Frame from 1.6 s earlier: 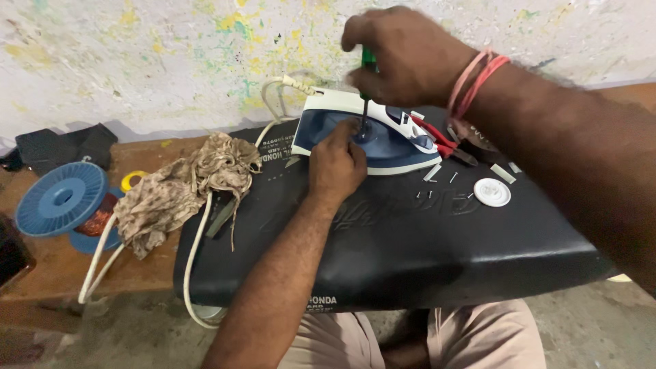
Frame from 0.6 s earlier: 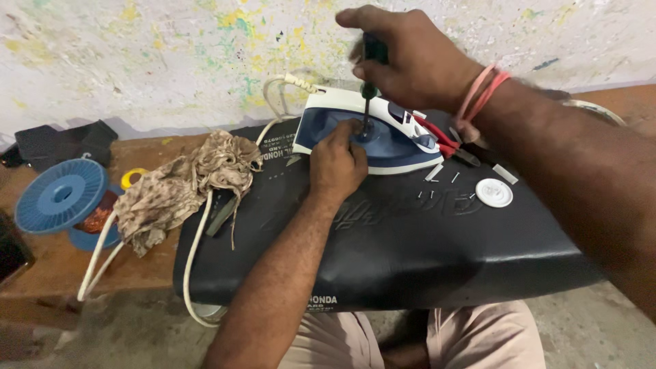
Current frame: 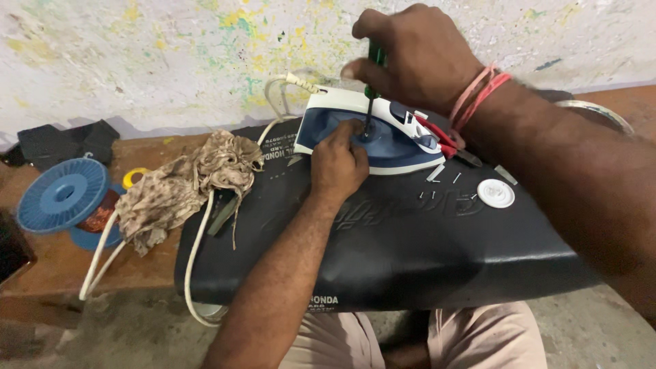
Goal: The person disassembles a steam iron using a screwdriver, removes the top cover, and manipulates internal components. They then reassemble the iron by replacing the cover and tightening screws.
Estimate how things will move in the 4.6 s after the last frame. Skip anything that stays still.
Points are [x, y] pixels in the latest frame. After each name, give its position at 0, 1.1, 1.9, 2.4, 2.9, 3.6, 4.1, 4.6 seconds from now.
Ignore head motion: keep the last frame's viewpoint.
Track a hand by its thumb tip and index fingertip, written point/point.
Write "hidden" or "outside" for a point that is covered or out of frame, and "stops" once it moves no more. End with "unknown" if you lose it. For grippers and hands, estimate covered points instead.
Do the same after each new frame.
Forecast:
green-handled screwdriver: [373, 82] [372, 86] [372, 87] [384, 89] [383, 87] [375, 88] stops
left hand: [355, 145]/[360, 125] [354, 144]/[359, 125] [354, 143]/[360, 124] [348, 169]/[351, 156] [374, 223]/[370, 206] [360, 223]/[349, 201] [337, 130]/[296, 97] [334, 124]/[312, 87]
right hand: [358, 73]/[367, 35] [367, 86]/[356, 56] [361, 74]/[366, 65] [387, 85]/[385, 66] [389, 83]/[379, 66] [374, 84]/[385, 71] [372, 82]/[355, 59] [369, 80]/[380, 60]

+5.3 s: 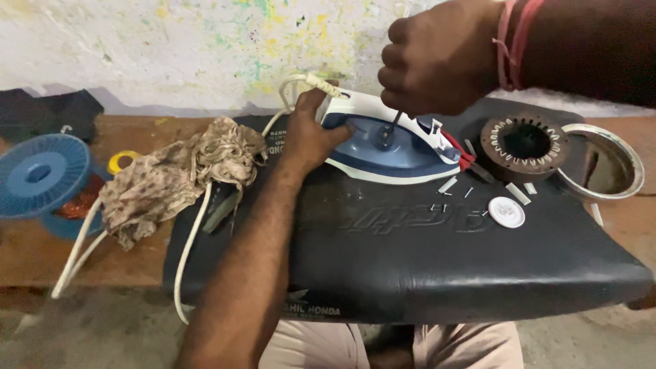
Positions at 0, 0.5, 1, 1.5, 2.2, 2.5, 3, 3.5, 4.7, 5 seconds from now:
blue and white steam iron: [382, 140] [387, 137] [382, 140] [383, 138] [379, 138] [381, 139] [380, 140] [383, 139] [388, 136] [397, 152]
green-handled screwdriver: [404, 104] [405, 107] [406, 111] [399, 112] [399, 116] [402, 117] [403, 118] [447, 139] [444, 247] [443, 244]
left hand: [351, 132]/[331, 86] [350, 130]/[332, 86] [350, 130]/[332, 83] [349, 128]/[333, 85] [348, 128]/[334, 84] [348, 127]/[333, 85] [347, 126]/[332, 83] [350, 126]/[327, 85] [422, 94]/[411, 84] [415, 128]/[409, 69]
right hand: [411, 100]/[421, 75] [406, 100]/[418, 82] [426, 106]/[434, 83] [420, 120]/[424, 89] [413, 117]/[429, 106] [411, 117]/[420, 103] [422, 115]/[424, 103] [439, 143]/[474, 161] [437, 253]/[450, 247] [438, 253]/[451, 244]

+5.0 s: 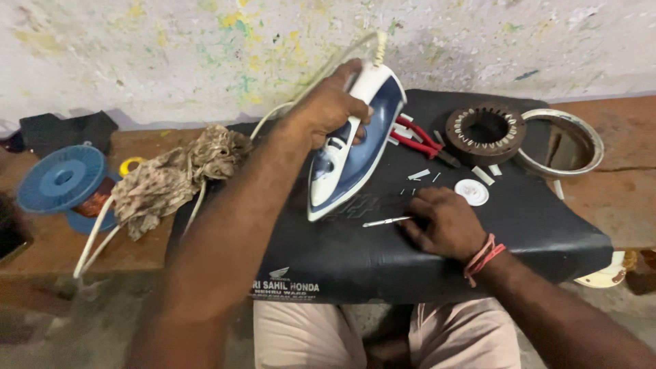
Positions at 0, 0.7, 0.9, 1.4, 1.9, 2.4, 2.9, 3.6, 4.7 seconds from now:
blue and white steam iron: [357, 138] [346, 150] [342, 149] [342, 149] [342, 149] [342, 149] [342, 149] [342, 149] [348, 147]
green-handled screwdriver: [408, 217] [409, 221] [409, 219] [409, 225] [403, 130] [353, 103] [346, 106] [345, 103] hidden
left hand: [367, 115]/[360, 67] [345, 145]/[353, 103] [314, 151]/[315, 118] [259, 121]/[254, 107] [305, 98]/[306, 81] [346, 121]/[347, 99] [349, 124]/[349, 113] [352, 124]/[343, 115] [365, 45]/[375, 58]
right hand: [404, 225]/[415, 216] [413, 231]/[416, 214] [415, 230]/[413, 213] [432, 238]/[416, 215] [417, 140]/[411, 130] [356, 89]/[348, 77] [347, 93]/[342, 84] [348, 96]/[334, 89] [387, 103]/[388, 100]

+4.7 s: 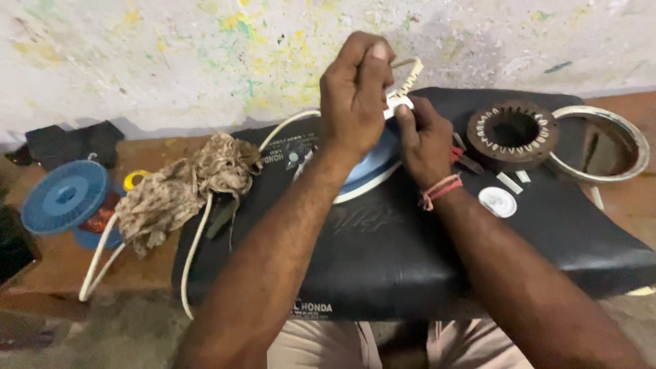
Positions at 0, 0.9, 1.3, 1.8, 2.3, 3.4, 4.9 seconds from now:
left hand: [376, 45]/[388, 58] [366, 24]/[378, 74] [369, 36]/[380, 63] [378, 32]/[384, 64] [367, 24]/[373, 74] [368, 40]/[379, 62] [361, 33]/[371, 78]

